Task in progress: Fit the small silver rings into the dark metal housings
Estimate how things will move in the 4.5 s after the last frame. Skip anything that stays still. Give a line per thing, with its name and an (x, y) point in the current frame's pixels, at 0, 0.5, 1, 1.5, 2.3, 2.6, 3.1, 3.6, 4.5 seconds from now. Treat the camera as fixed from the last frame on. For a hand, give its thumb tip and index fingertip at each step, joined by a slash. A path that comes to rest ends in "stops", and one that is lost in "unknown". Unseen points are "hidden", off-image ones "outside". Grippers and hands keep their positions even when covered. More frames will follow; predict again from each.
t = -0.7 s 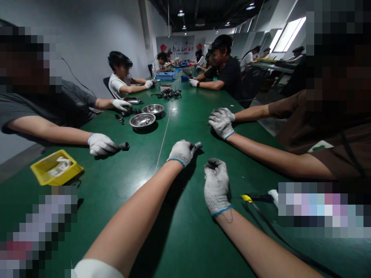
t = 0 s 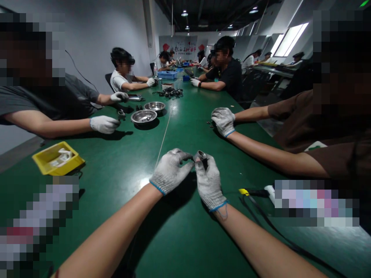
dark metal housing with shaft: (200, 158) (203, 164) (198, 171) (191, 178) (192, 178) (193, 177) (192, 178) (193, 176) (197, 174)
left hand: (190, 163)/(192, 158) (168, 178)/(175, 178) (171, 177)/(174, 181) (188, 179)/(194, 178) (189, 179)/(196, 180) (190, 179)/(196, 180) (190, 179)/(196, 180) (190, 177)/(196, 179) (191, 188)/(197, 167)
right hand: (197, 158)/(197, 156) (194, 163)/(197, 164) (186, 172)/(191, 175) (184, 183)/(185, 182) (182, 181)/(185, 181) (183, 181)/(186, 182) (183, 181)/(186, 182) (184, 179)/(186, 180) (186, 180)/(188, 177)

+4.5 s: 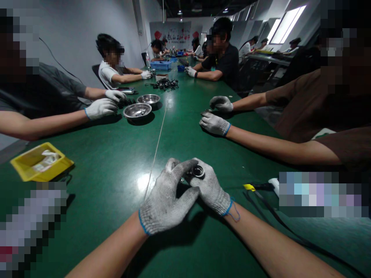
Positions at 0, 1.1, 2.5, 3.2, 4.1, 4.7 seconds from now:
dark metal housing with shaft: (198, 171) (196, 168) (190, 173) (190, 171) (191, 165) (190, 165)
left hand: (192, 186)/(198, 164) (165, 168)/(167, 170) (184, 174)/(188, 172) (186, 172)/(187, 171) (171, 177)/(176, 180) (172, 175)/(174, 179)
right hand: (186, 177)/(188, 174) (184, 171)/(187, 170) (183, 180)/(182, 177) (183, 179)/(181, 176) (182, 168)/(183, 163) (184, 170)/(183, 162)

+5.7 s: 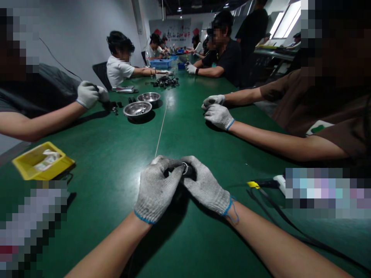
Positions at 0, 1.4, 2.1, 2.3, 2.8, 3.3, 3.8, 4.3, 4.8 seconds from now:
dark metal housing with shaft: (186, 169) (187, 167) (177, 164) (178, 165) (182, 168) (181, 168) (174, 165) (174, 165) (178, 166)
left hand: (180, 166)/(185, 166) (181, 170)/(182, 163) (179, 166)/(175, 162) (179, 167)/(177, 160) (184, 171)/(179, 164) (183, 171)/(179, 163) (176, 167)/(171, 160) (178, 167)/(172, 160) (181, 168)/(176, 161)
right hand: (182, 177)/(177, 164) (183, 175)/(179, 163) (181, 172)/(178, 167) (180, 172)/(176, 167) (181, 173)/(183, 172) (181, 174)/(179, 171) (179, 175)/(177, 174) stops

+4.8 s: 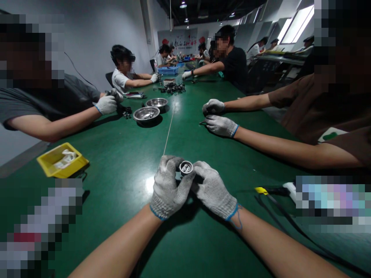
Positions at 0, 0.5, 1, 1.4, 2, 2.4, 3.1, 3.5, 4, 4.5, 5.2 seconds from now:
dark metal housing with shaft: (185, 168) (185, 166) (185, 168) (166, 153) (170, 157) (171, 157) (170, 157) (177, 163) (179, 162) (190, 169) (195, 166)
left hand: (188, 171)/(184, 163) (188, 169)/(185, 163) (187, 171)/(184, 163) (169, 155)/(165, 146) (173, 159)/(170, 150) (176, 159)/(172, 153) (175, 161)/(172, 155) (180, 167)/(179, 158) (180, 167)/(179, 157) (187, 175)/(188, 163) (189, 176)/(193, 162)
right hand: (186, 178)/(185, 178) (187, 177)/(186, 176) (186, 176)/(184, 175) (193, 166)/(190, 162) (192, 166)/(188, 164) (191, 166)/(188, 165) (188, 166)/(185, 166) (187, 167)/(186, 171) (186, 168)/(186, 170) (184, 172)/(185, 168) (193, 164)/(189, 164)

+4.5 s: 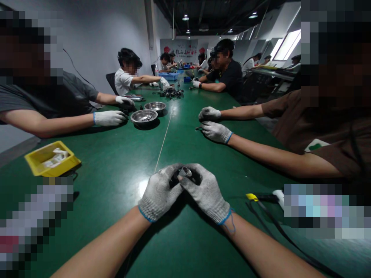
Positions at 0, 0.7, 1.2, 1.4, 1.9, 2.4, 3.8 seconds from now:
dark metal housing with shaft: (184, 174) (189, 171) (196, 174) (198, 181) (202, 178) (201, 181) (192, 182)
left hand: (181, 179)/(183, 167) (183, 180)/(188, 167) (188, 191)/(195, 173) (189, 192)/(196, 171) (193, 195)/(198, 175) (190, 192)/(200, 175) (194, 187)/(193, 175)
right hand: (178, 176)/(180, 172) (187, 169)/(184, 168) (197, 164)/(186, 165) (200, 162)/(187, 166) (200, 163)/(189, 172) (200, 164)/(190, 173) (192, 173)/(191, 160)

